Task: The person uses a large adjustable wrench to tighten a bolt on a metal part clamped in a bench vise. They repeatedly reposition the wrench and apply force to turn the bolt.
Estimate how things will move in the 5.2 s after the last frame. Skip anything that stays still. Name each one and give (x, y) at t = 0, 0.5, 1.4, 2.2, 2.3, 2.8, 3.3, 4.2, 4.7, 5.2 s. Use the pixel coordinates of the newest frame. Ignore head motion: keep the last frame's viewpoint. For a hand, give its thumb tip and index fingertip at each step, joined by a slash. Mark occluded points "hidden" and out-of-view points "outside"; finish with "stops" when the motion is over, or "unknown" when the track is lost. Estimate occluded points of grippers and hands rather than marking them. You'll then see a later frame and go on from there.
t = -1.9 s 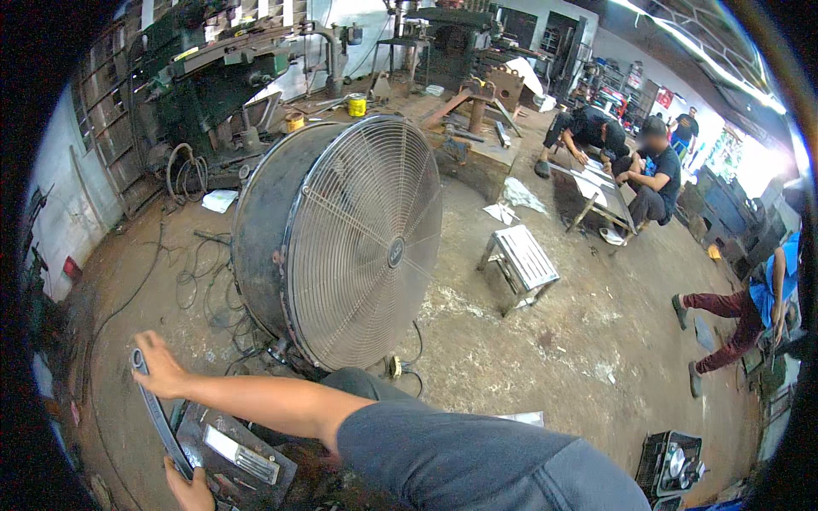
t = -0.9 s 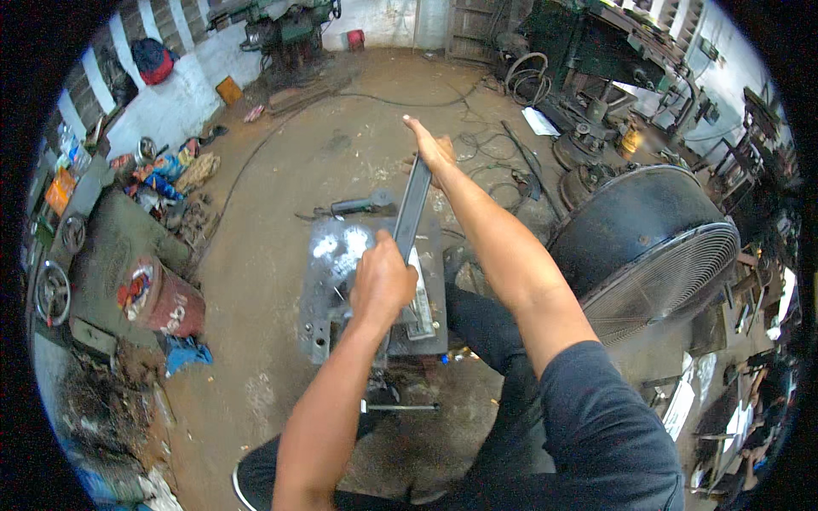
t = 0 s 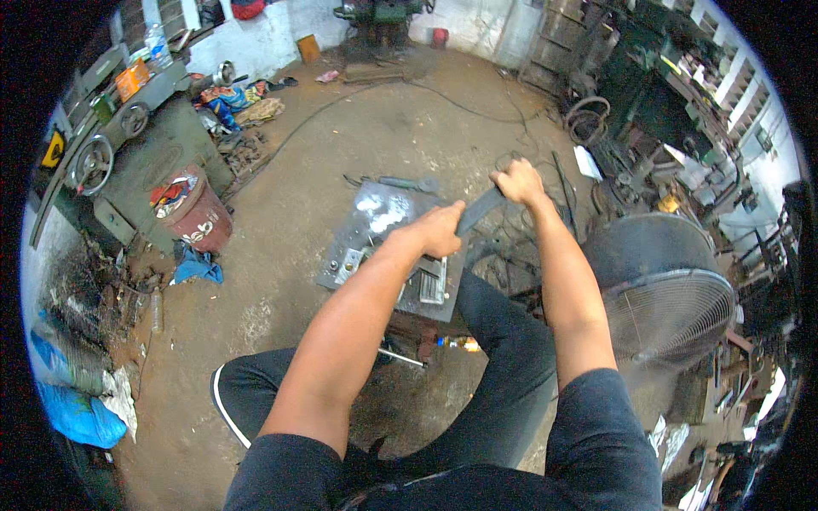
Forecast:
large adjustable wrench: (465, 218) (478, 275) (483, 249) (338, 225) (361, 213) (443, 230) (421, 244) (445, 234) (460, 324) (463, 235)
left hand: (455, 243)/(457, 209) (454, 285)/(470, 271) (441, 295)/(431, 245) (412, 258)/(358, 235) (408, 257)/(367, 236) (427, 254)/(396, 244) (413, 234)/(398, 239) (390, 248)/(384, 263) (410, 235)/(399, 233) (293, 341)/(281, 328)
right hand: (494, 178)/(501, 182) (511, 251)/(525, 255) (546, 200)/(559, 212) (251, 184)/(258, 182) (286, 162)/(294, 160) (506, 175)/(507, 181) (429, 229)/(440, 243) (448, 214)/(461, 219) (458, 341)/(484, 339) (496, 217)/(493, 214)

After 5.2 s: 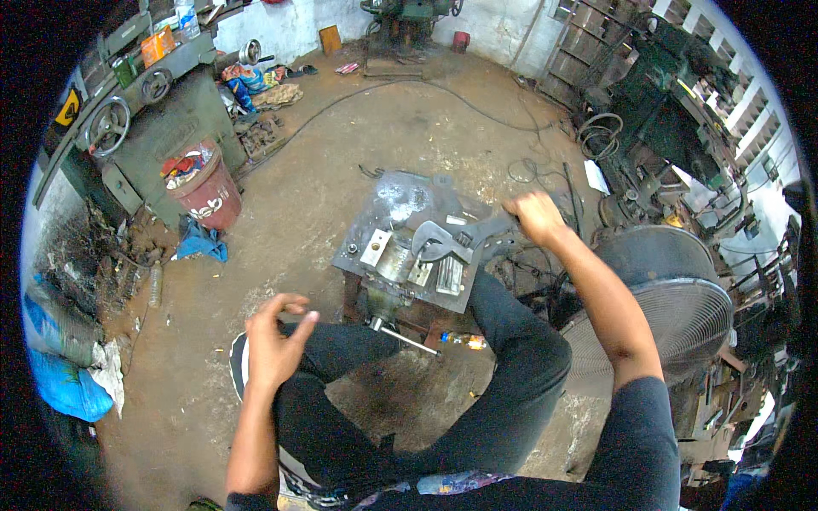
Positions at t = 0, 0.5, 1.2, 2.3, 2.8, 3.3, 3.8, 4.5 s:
large adjustable wrench: (483, 230) (408, 184) (496, 286) (487, 298) (453, 328) (461, 312) (481, 323) (463, 321)
left hand: (313, 317)/(301, 303) (308, 307)/(296, 295) (305, 335)/(294, 319) (300, 361)/(291, 350) (376, 432)/(379, 419) (434, 386)/(433, 380) (456, 391)/(455, 384) (491, 348)/(493, 340)
right hand: (516, 215)/(513, 213) (382, 165)/(376, 163) (524, 331)/(529, 308) (508, 366)/(524, 344) (489, 377)/(500, 366) (489, 363)/(502, 356) (486, 350)/(506, 337) (523, 388)/(537, 371)

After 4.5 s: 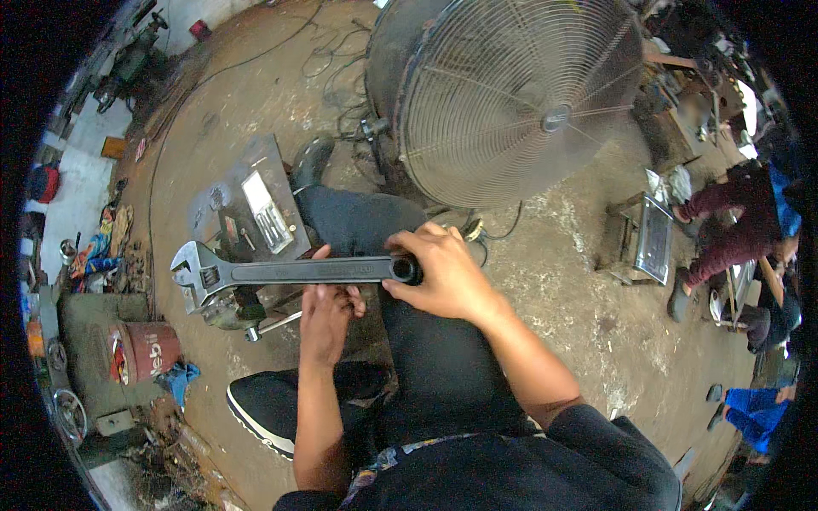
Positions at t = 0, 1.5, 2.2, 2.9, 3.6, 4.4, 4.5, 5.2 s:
large adjustable wrench: (294, 271) (309, 241) (302, 202) (233, 144) (204, 153) (182, 159) (184, 158) (179, 164)
small plastic oil bottle with blue cap: hidden (499, 242) (420, 326) (422, 325) (238, 223) (228, 211) (218, 232) (242, 199)
left hand: (319, 280)/(328, 263) (403, 303)/(392, 275) (248, 203)/(278, 205) (177, 186)/(179, 187) (155, 178)/(156, 182) (131, 185)/(140, 183) (132, 186)/(142, 184) (126, 190)/(140, 193)
right hand: (398, 281)/(398, 251) (504, 256)/(508, 232) (460, 306)/(468, 254) (455, 299)/(461, 259) (283, 169)/(250, 162) (241, 148)/(237, 140) (233, 170)/(230, 161) (278, 148)/(257, 143)

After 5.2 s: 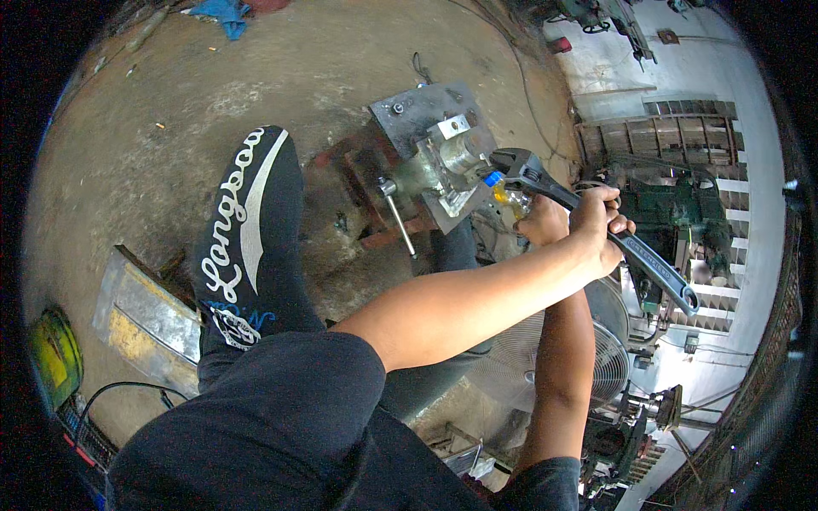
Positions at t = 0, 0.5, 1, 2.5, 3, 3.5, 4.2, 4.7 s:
large adjustable wrench: (596, 218) (593, 223) (561, 240) (502, 238) (505, 238) (494, 247) (490, 244) (473, 241)
small plastic oil bottle with blue cap: (513, 197) (497, 210) (512, 371) (360, 380) hidden hidden hidden hidden
left hand: (614, 189)/(607, 202) (608, 189)/(602, 204) (585, 208)/(574, 220) (550, 218)/(533, 221) (539, 231)/(528, 239) (531, 247)/(521, 255) (520, 260)/(513, 288) (501, 264)/(487, 289)
right hand: (530, 217)/(532, 195) (486, 239)/(507, 211) (501, 355)/(506, 354) (396, 349)/(400, 356) (539, 326)/(544, 321) (503, 332)/(505, 339) (501, 325)/(497, 319) (464, 330)/(463, 321)

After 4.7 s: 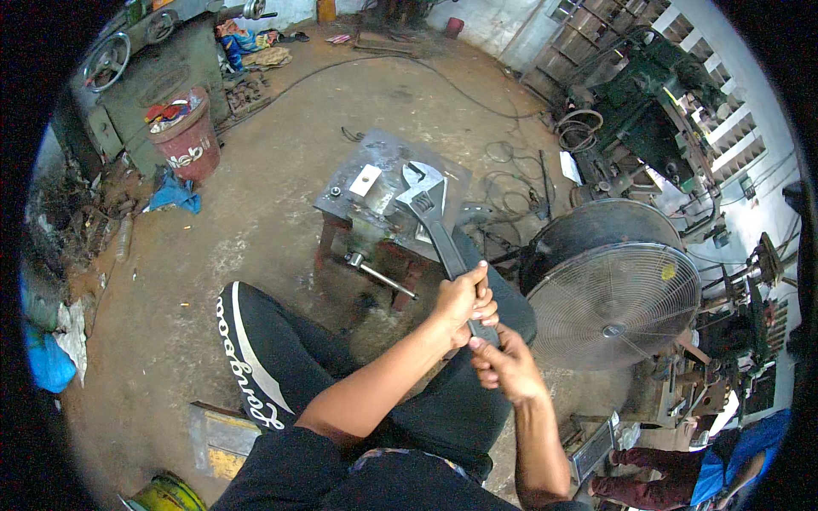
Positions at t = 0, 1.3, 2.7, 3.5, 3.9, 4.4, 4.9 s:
large adjustable wrench: (451, 255) (474, 181) (477, 174) (475, 182) (446, 259) (471, 174) (424, 145)
left hand: (482, 260)/(479, 291) (358, 309)/(353, 291) (471, 181)/(468, 165) (468, 188)/(487, 174) (433, 256)/(444, 245) (474, 186)/(461, 174) (448, 155)/(420, 143)
right hand: (472, 340)/(474, 330) (539, 167)/(537, 164) (531, 156)/(529, 155) (534, 195)/(539, 182) (485, 342)/(502, 341) (532, 150)/(525, 143) (442, 89)/(439, 85)

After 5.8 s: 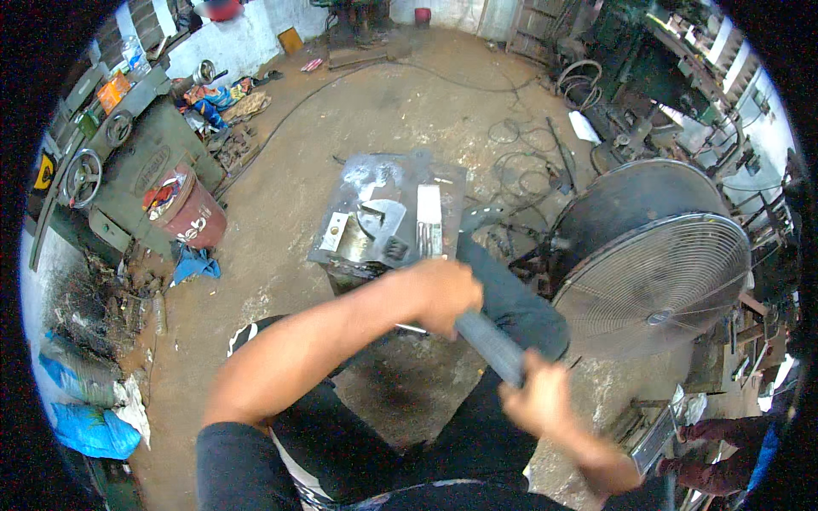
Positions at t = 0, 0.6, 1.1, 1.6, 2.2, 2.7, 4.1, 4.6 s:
large adjustable wrench: (445, 298) (461, 219) (387, 163) (465, 247) (440, 307) (407, 326) (432, 321) (462, 245)
left hand: (446, 320)/(458, 308) (441, 240)/(433, 202) (437, 197)/(370, 149) (480, 277)/(452, 246) (501, 375)/(477, 370) (453, 418)/(433, 400) (443, 404)/(488, 361) (517, 255)/(517, 246)
right hand: (514, 374)/(529, 359) (568, 208)/(562, 199) (373, 103)/(362, 102) (553, 289)/(562, 272) (483, 400)/(490, 398) (413, 439)/(427, 437) (462, 427)/(467, 415) (564, 266)/(576, 252)

